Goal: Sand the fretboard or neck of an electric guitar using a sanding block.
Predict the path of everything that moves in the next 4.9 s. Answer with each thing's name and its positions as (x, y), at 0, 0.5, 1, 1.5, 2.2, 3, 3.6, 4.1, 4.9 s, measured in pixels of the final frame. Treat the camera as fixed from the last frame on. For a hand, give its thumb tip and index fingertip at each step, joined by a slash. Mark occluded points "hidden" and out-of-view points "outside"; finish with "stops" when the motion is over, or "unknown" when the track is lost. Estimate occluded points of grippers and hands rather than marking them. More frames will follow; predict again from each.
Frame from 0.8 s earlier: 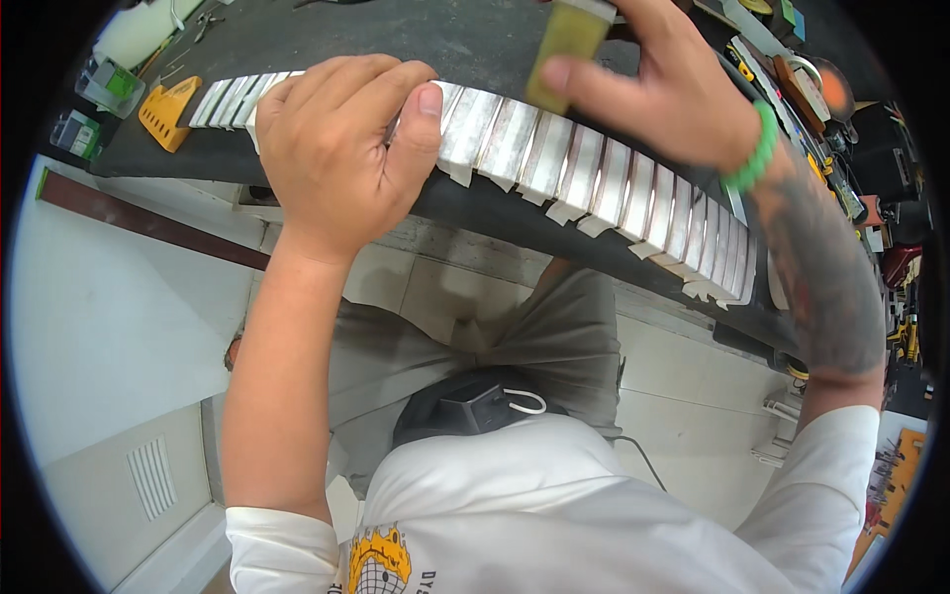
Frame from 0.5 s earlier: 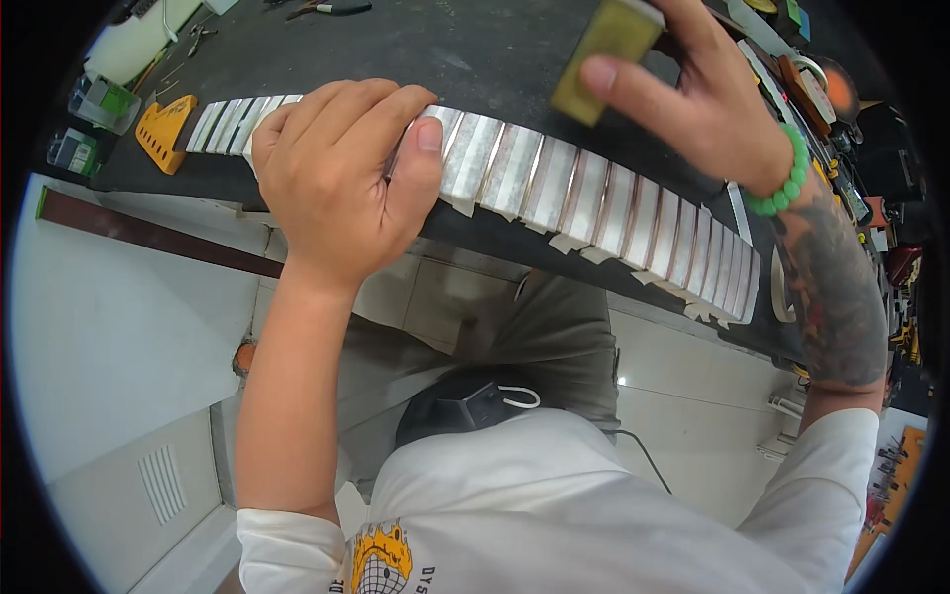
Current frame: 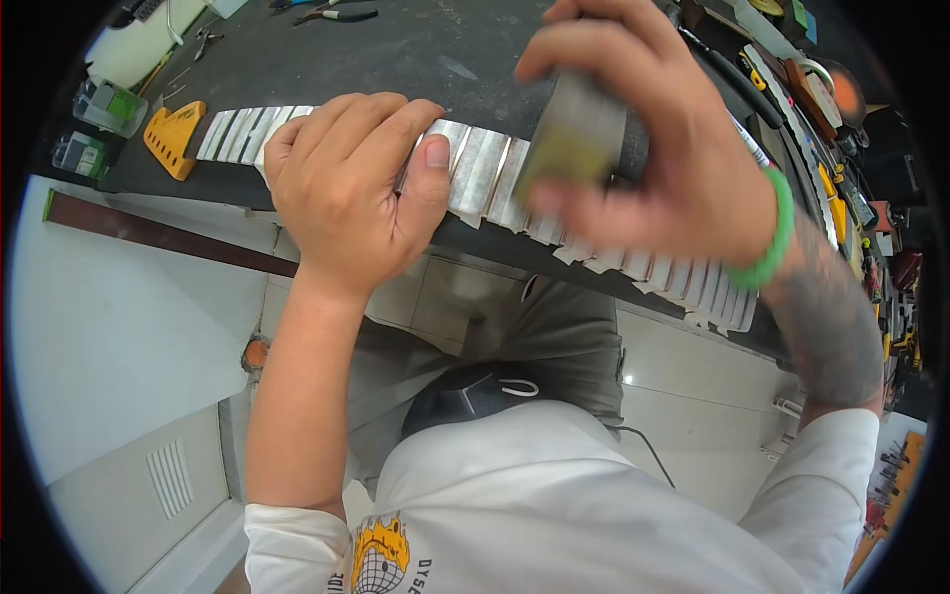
grey and yellow-green sanding block: (573, 141) (537, 279) (671, 52) (641, 137) (598, 234) (589, 221) (626, 133) (602, 223) (612, 208)
left hand: (453, 129)/(436, 116) (446, 133)/(430, 116) (446, 137)/(433, 113) (498, 142)/(488, 104) (496, 134)/(482, 120) (495, 131)/(469, 134) (516, 130)/(479, 138) (510, 133)/(474, 136) (521, 138)/(474, 134)
right hand: (563, 210)/(542, 79) (538, 323)/(487, 219) (656, 70)/outside (613, 189)/(618, 38) (576, 251)/(571, 116) (572, 262)/(561, 128) (607, 168)/(596, 47) (586, 227)/(554, 100) (591, 247)/(565, 69)

